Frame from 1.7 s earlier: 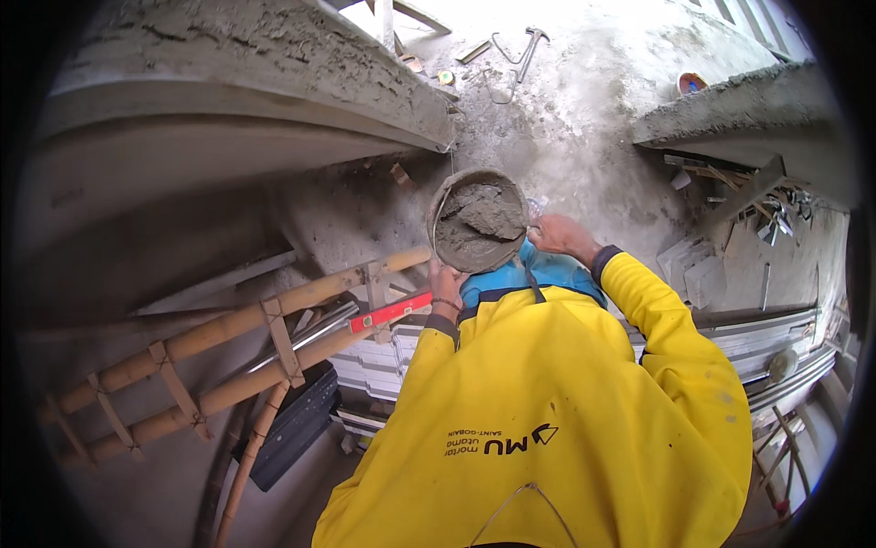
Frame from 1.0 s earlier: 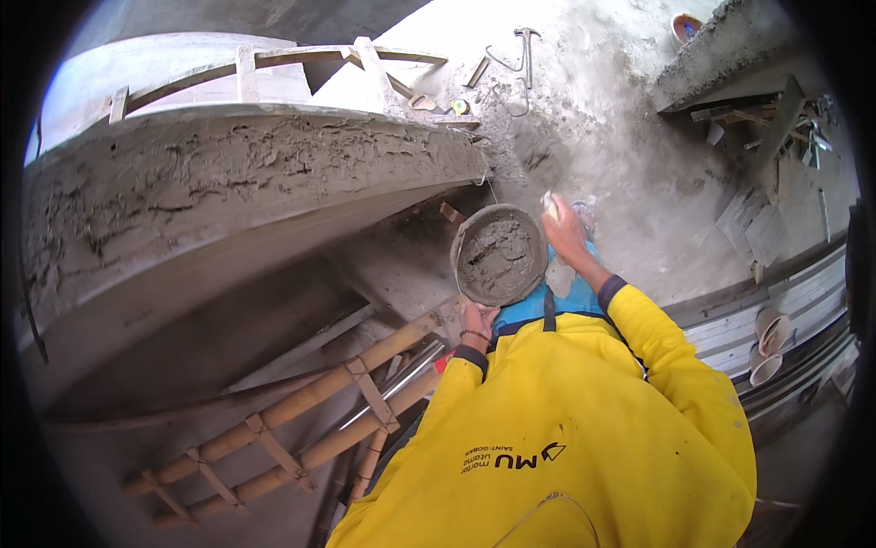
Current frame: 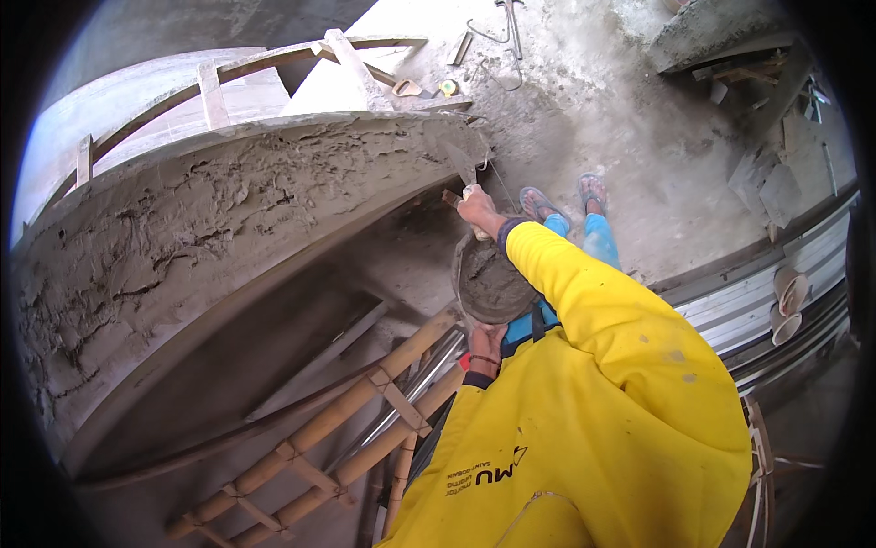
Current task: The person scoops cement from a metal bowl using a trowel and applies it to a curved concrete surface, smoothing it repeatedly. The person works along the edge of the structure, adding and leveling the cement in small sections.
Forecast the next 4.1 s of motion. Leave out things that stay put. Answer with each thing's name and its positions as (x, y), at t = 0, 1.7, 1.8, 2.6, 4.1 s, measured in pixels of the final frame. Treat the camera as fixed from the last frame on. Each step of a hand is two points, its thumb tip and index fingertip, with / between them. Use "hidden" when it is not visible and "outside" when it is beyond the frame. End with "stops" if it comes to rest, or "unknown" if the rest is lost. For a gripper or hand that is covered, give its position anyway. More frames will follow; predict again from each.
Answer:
round bucket of cement: (494, 277) (510, 258) (512, 256) (529, 244) (498, 261)
wooden-handled trowel: (468, 179) (563, 227) (567, 227) (553, 241) (477, 156)
left hand: (488, 322)/(485, 312) (504, 316)/(502, 313) (506, 313)/(503, 311) (518, 303)/(513, 292) (491, 316)/(490, 310)
right hand: (461, 203)/(470, 191) (564, 249)/(565, 236) (575, 245)/(576, 233) (571, 246)/(574, 238) (474, 180)/(482, 171)

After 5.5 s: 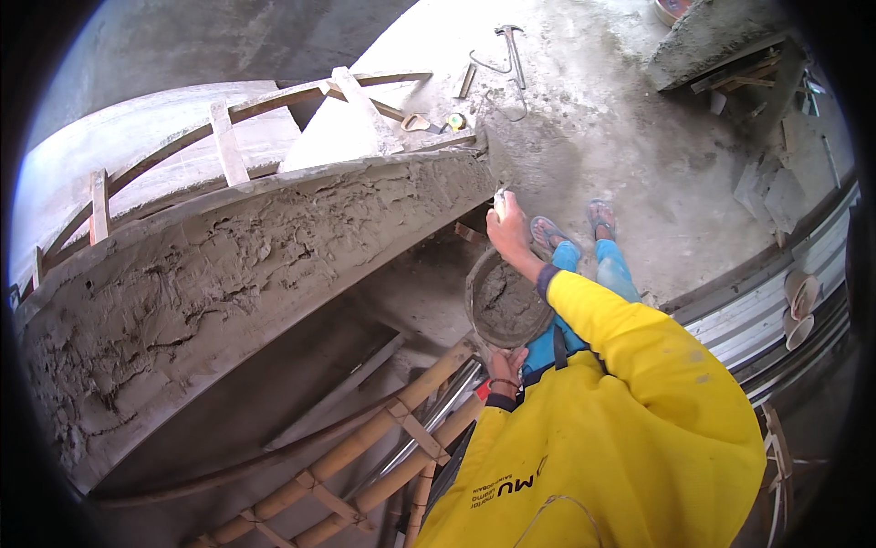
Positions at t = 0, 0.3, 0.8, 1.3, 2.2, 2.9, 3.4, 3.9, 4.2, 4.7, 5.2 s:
round bucket of cement: (509, 297) (506, 302) (506, 306) (509, 301) (506, 299) (506, 301) (506, 299) (507, 300) (509, 308) (509, 305) (528, 308)
wooden-handled trowel: (494, 186) (464, 193) (457, 189) (444, 195) (471, 191) (460, 188) (450, 205) (481, 200) (468, 198) (433, 210) (483, 193)
left hand: (497, 344)/(505, 338) (502, 355)/(504, 348) (503, 358)/(504, 351) (495, 348)/(507, 347) (500, 353)/(501, 349) (497, 355)/(502, 349) (499, 352)/(502, 349) (502, 355)/(504, 346) (506, 366)/(505, 356) (504, 359)/(505, 348) (513, 364)/(512, 353)
right hand: (492, 210)/(500, 196) (458, 216)/(466, 202) (456, 206)/(462, 195) (446, 221)/(453, 208) (467, 217)/(475, 203) (475, 193)/(477, 203) (461, 207)/(459, 218) (485, 206)/(483, 213) (472, 193)/(473, 202) (455, 210)/(448, 220) (500, 198)/(502, 199)

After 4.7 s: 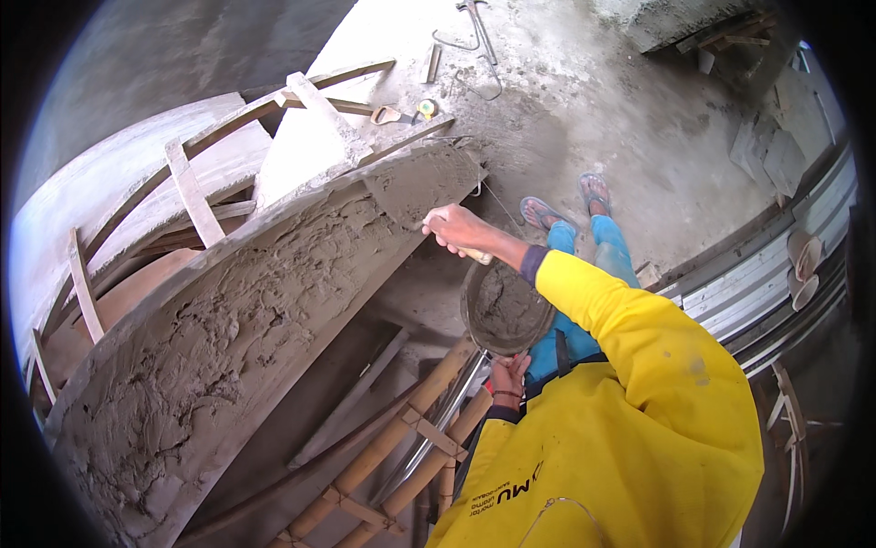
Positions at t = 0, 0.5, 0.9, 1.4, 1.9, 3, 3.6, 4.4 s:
round bucket of cement: (508, 303) (528, 304) stops
wooden-handled trowel: (412, 222) (465, 188) (477, 180) (454, 182) (449, 195) (471, 220) (480, 185) (461, 236)
right hand: (436, 219)/(430, 229) (484, 192)/(486, 192) (483, 182)/(484, 190) (464, 186)/(464, 195) (469, 200)/(470, 199) (485, 222)/(484, 230) (487, 187)/(487, 197) (480, 236)/(478, 245)

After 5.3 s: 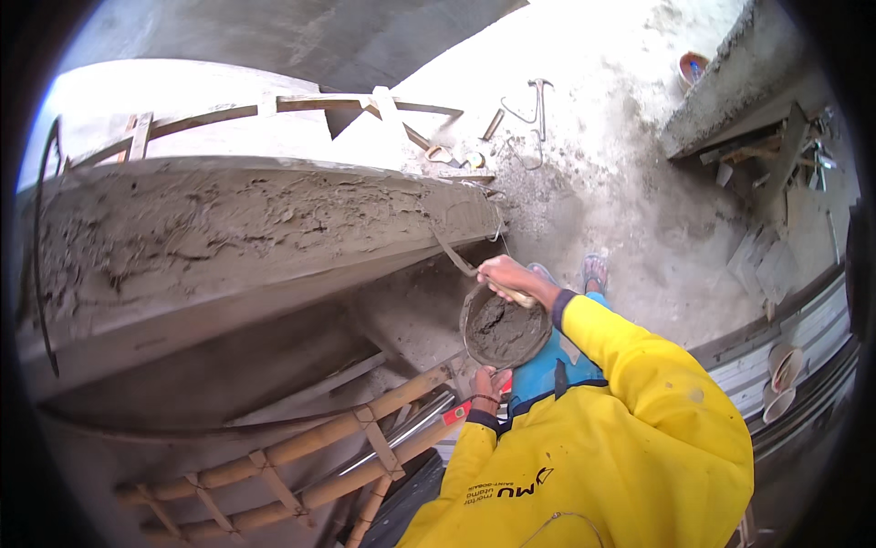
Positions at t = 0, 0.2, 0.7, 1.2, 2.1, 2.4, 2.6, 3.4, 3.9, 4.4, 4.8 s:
round bucket of cement: (506, 322) (515, 311) (534, 296) (530, 303) (525, 302) (522, 304) (516, 306) (501, 322) (499, 334) stops
wooden-handled trowel: (469, 270) (518, 263) (563, 283) (549, 308) (558, 302) (551, 303) (554, 305) (471, 248) (455, 248) (452, 257) (499, 250)
left hand: (488, 368)/(490, 365) (498, 357)/(500, 355) (515, 342)/(513, 338) (523, 348)/(520, 345) (516, 352)/(515, 348) (511, 354)/(508, 350) (504, 353)/(504, 350) (479, 364)/(480, 362) (487, 377)/(487, 374) stops
right hand: (484, 271)/(485, 283) (534, 274)/(538, 270) (577, 282)/(582, 277) (565, 309)/(571, 303) (575, 311)/(575, 300) (576, 310)/(576, 295) (570, 318)/(573, 302) (467, 273)/(478, 254) (449, 266)/(458, 253) (449, 288)/(455, 274) (496, 264)/(499, 254)

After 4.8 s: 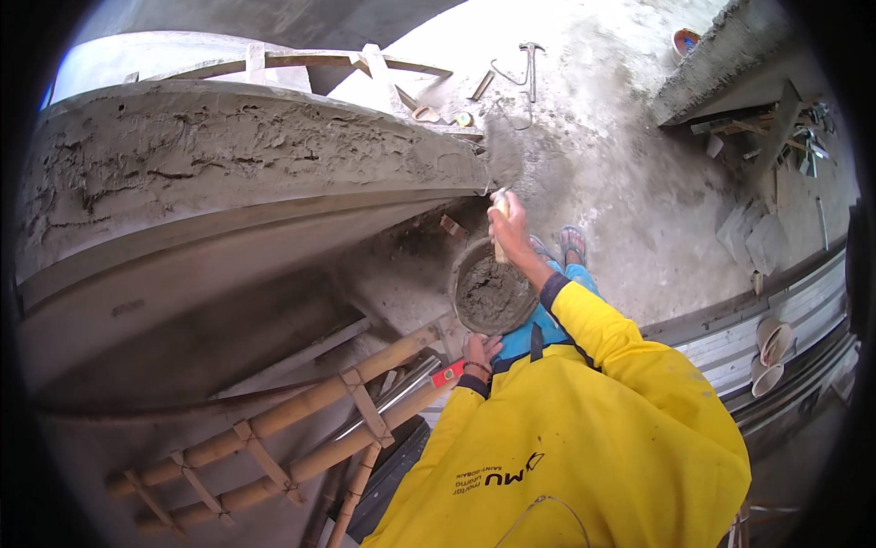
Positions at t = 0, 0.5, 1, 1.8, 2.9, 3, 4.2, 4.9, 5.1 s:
round bucket of cement: (494, 286) (502, 279) (510, 275) (498, 268) (494, 288) (492, 287) stops
wooden-handled trowel: (493, 195) (544, 233) (534, 262) (528, 238) (457, 179) (452, 177) (462, 180) (453, 167) (449, 166)
left hand: (480, 335)/(482, 330) (493, 329)/(489, 323) (505, 324)/(501, 320) (486, 316)/(484, 313) (481, 339)/(478, 335) (480, 339)/(477, 335) (478, 333)/(478, 327) stops
right hand: (490, 209)/(492, 199) (550, 252)/(560, 242) (546, 271)/(556, 264) (542, 257)/(540, 255) (464, 181)/(462, 195) (461, 181)/(458, 196) (476, 183)/(484, 187) (466, 172)/(473, 175) (464, 170)/(471, 173)

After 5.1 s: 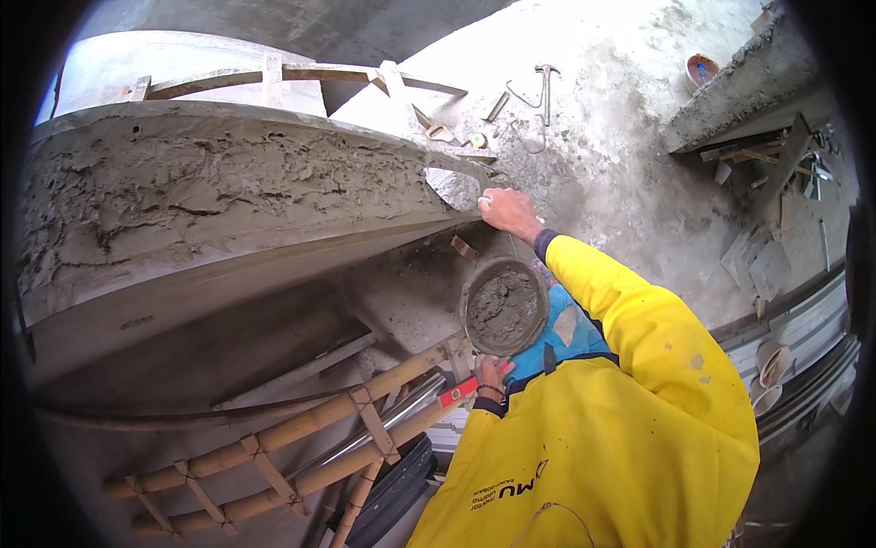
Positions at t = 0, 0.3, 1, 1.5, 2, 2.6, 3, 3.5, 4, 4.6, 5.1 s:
wooden-handled trowel: (468, 196) (481, 191) (462, 234) (474, 219) (461, 213) (462, 197) (456, 208) (458, 198) (477, 222) (463, 243) (480, 234)
right hand: (483, 201)/(489, 203) (486, 201)/(489, 215) (479, 234)/(483, 247) (479, 227)/(482, 235) (467, 214)/(466, 229) (474, 198)/(479, 205) (468, 205)/(469, 218) (469, 196)/(468, 209) (483, 223)/(482, 235) (477, 242)/(477, 256) (485, 246)/(492, 245)

